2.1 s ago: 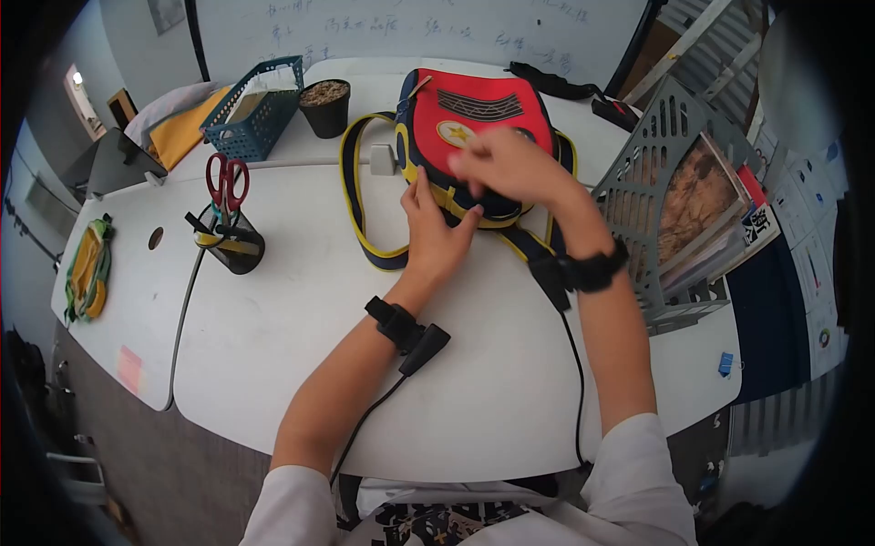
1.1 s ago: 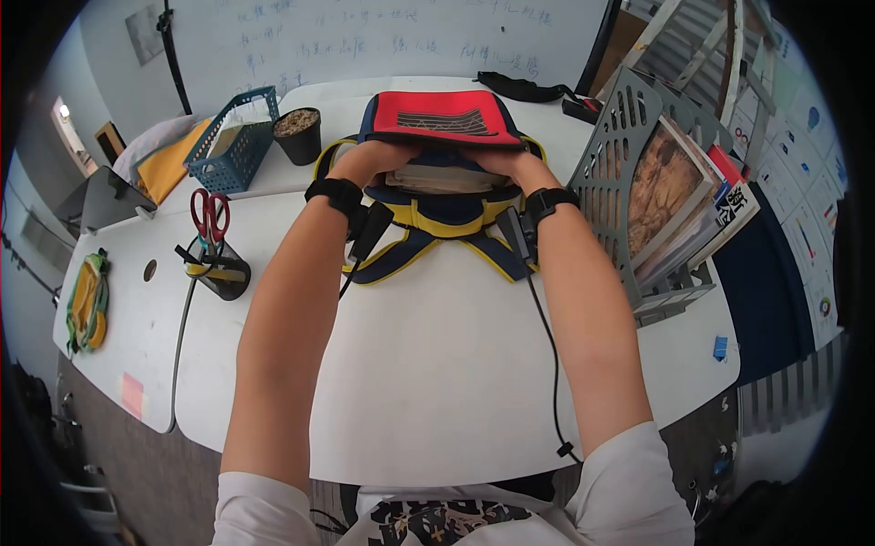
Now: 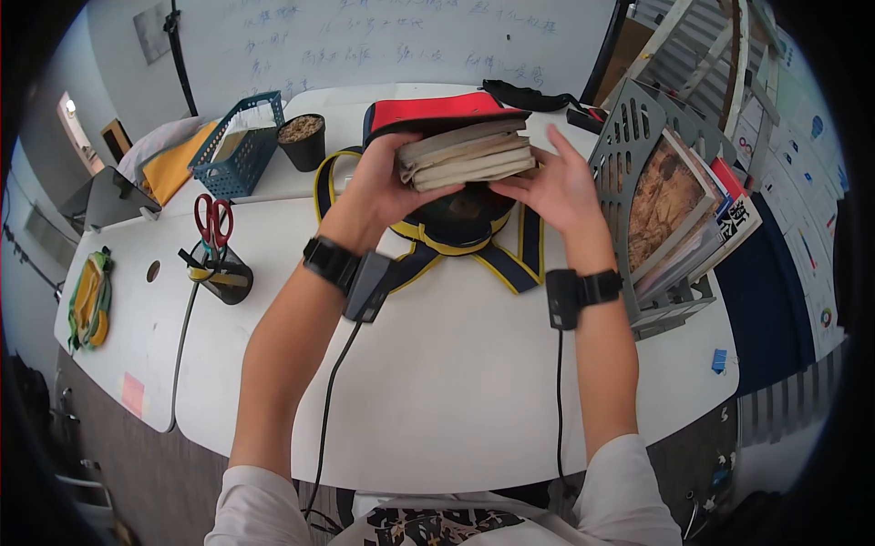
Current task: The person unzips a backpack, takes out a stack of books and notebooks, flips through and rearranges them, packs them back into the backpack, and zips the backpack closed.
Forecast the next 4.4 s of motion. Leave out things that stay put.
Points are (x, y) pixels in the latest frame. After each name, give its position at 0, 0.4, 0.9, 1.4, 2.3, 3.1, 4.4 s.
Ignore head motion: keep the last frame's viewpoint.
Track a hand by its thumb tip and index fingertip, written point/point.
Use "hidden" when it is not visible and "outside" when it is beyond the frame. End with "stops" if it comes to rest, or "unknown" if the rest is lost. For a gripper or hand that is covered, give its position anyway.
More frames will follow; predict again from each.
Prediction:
stack of books and notebooks: (465, 156) (497, 309) (508, 268) (507, 274) (505, 273) (487, 262) (461, 257)
blue picture book: hidden (498, 289) (506, 322) (505, 324) (506, 324) (732, 296) (462, 203)
purple picture book: hidden hidden hidden hidden hidden (487, 309) (599, 261)
left hand: (416, 134)/(437, 141) (445, 362)/(437, 295) (463, 347)/(445, 248) (467, 354)/(456, 268) (454, 352)/(453, 286) (447, 331)/(447, 271) (453, 325)/(436, 253)
right hand: (539, 129)/(504, 136) (581, 276)/(537, 263) (543, 338)/(548, 263) (531, 347)/(535, 290) (536, 341)/(554, 285) (724, 305)/(724, 289) (638, 300)/(631, 289)

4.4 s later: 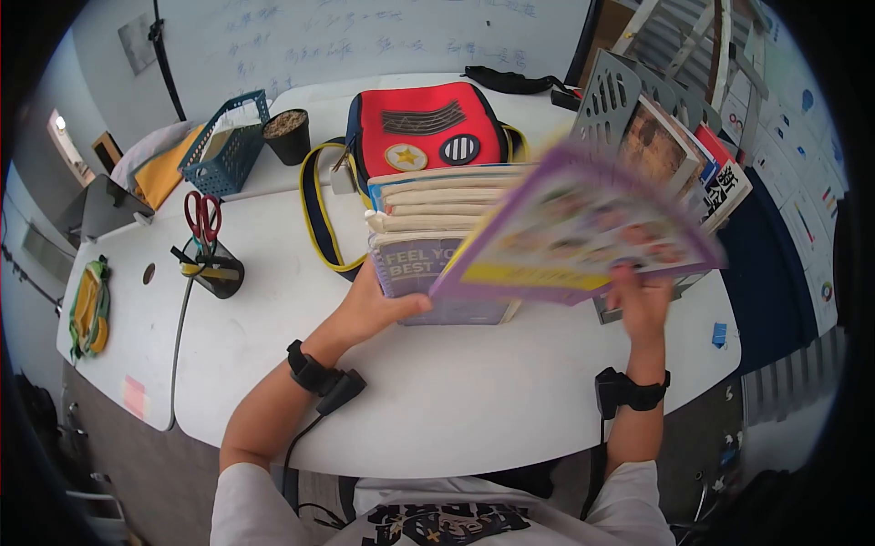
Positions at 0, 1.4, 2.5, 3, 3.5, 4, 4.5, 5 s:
stack of books and notebooks: (440, 232) (477, 245) (474, 258) (485, 262) (481, 243) (485, 247) (484, 245) (480, 239)
blue picture book: (437, 179) (477, 187) (489, 215) (496, 215) (488, 195) (489, 196) (489, 191) (488, 186)
purple picture book: (581, 229) (476, 176) (486, 202) (496, 200) (485, 181) (486, 183) (484, 178) (482, 174)
lavender spiral notebook: (437, 280) (473, 293) (469, 305) (482, 308) (480, 290) (501, 291) (487, 296) (484, 314)
left hand: (434, 300)/(416, 231) (444, 308)/(416, 229) (442, 324)/(441, 270) (450, 332)/(443, 266) (443, 334)/(440, 248) (437, 339)/(421, 236) (445, 347)/(430, 251) (388, 309)/(426, 241)
right hand: (624, 267)/(617, 257) (494, 309)/(528, 232) (506, 322)/(554, 232) (501, 328)/(536, 239) (494, 312)/(544, 260) (509, 300)/(538, 248) (521, 300)/(553, 252) (515, 307)/(546, 247)

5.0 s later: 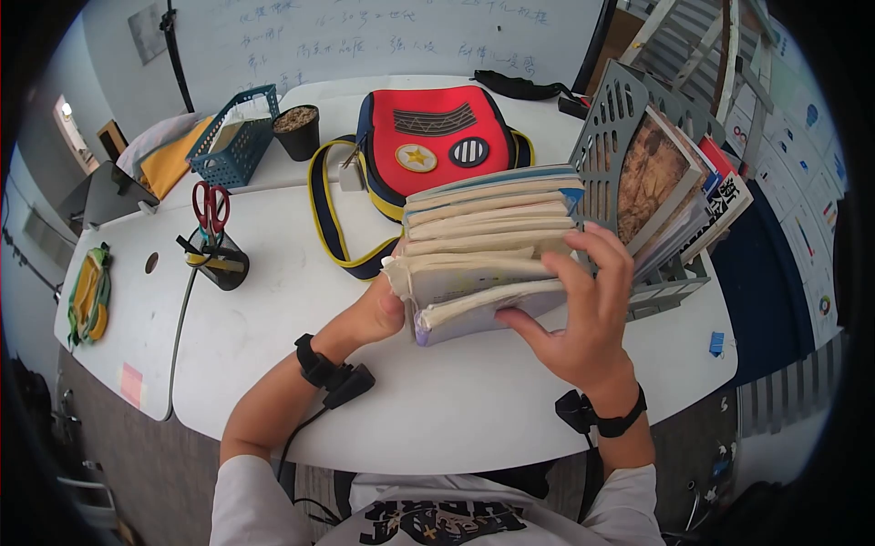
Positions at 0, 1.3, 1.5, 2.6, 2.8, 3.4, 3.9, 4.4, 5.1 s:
red and navy backpack: (435, 146) (435, 146) (435, 146) (435, 146) (435, 146) (435, 146) (435, 146) (433, 148) (452, 151)
stack of books and notebooks: (489, 239) (487, 223) (487, 220) (489, 247) (469, 255) (493, 241) (544, 231) (549, 230) (456, 159)
blue picture book: (498, 188) (495, 186) (495, 186) (558, 229) (553, 251) (557, 206) (496, 251) (512, 251) hidden
lavender spiral notebook: (491, 311) (488, 328) (476, 311) (484, 300) (462, 265) (488, 243) (564, 217) (579, 214) (465, 135)
left hand: (397, 304)/(434, 240) (455, 291)/(441, 227) (448, 287)/(437, 223) (455, 329)/(452, 251) (438, 290)/(445, 246) (474, 250)/(474, 237) (416, 229)/(402, 194) (431, 149)/(431, 128) (442, 90)/(444, 82)
right hand: (520, 306)/(554, 248) (526, 338)/(515, 299) (517, 301)/(505, 252) (508, 332)/(529, 252) (563, 326)/(536, 245) (530, 303)/(540, 242) (611, 272)/(587, 238) (630, 265)/(593, 235) (454, 141)/(467, 153)

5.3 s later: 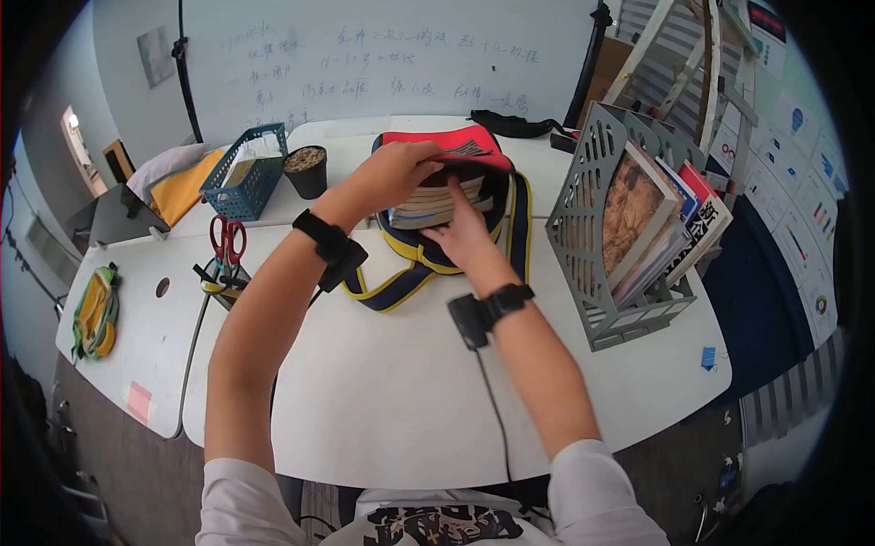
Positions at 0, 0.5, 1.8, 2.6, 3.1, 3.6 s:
stack of books and notebooks: (435, 201) (416, 227) hidden hidden hidden hidden
left hand: (437, 166)/(440, 156) (394, 234)/(386, 228) (378, 248)/(385, 244) (387, 220)/(388, 217) (407, 188)/(392, 204) (412, 188)/(395, 164)
right hand: (446, 183)/(446, 191) (440, 258)/(447, 235) (402, 256)/(405, 244) (397, 212)/(402, 198) (390, 224)/(392, 218) (507, 236)/(511, 235)

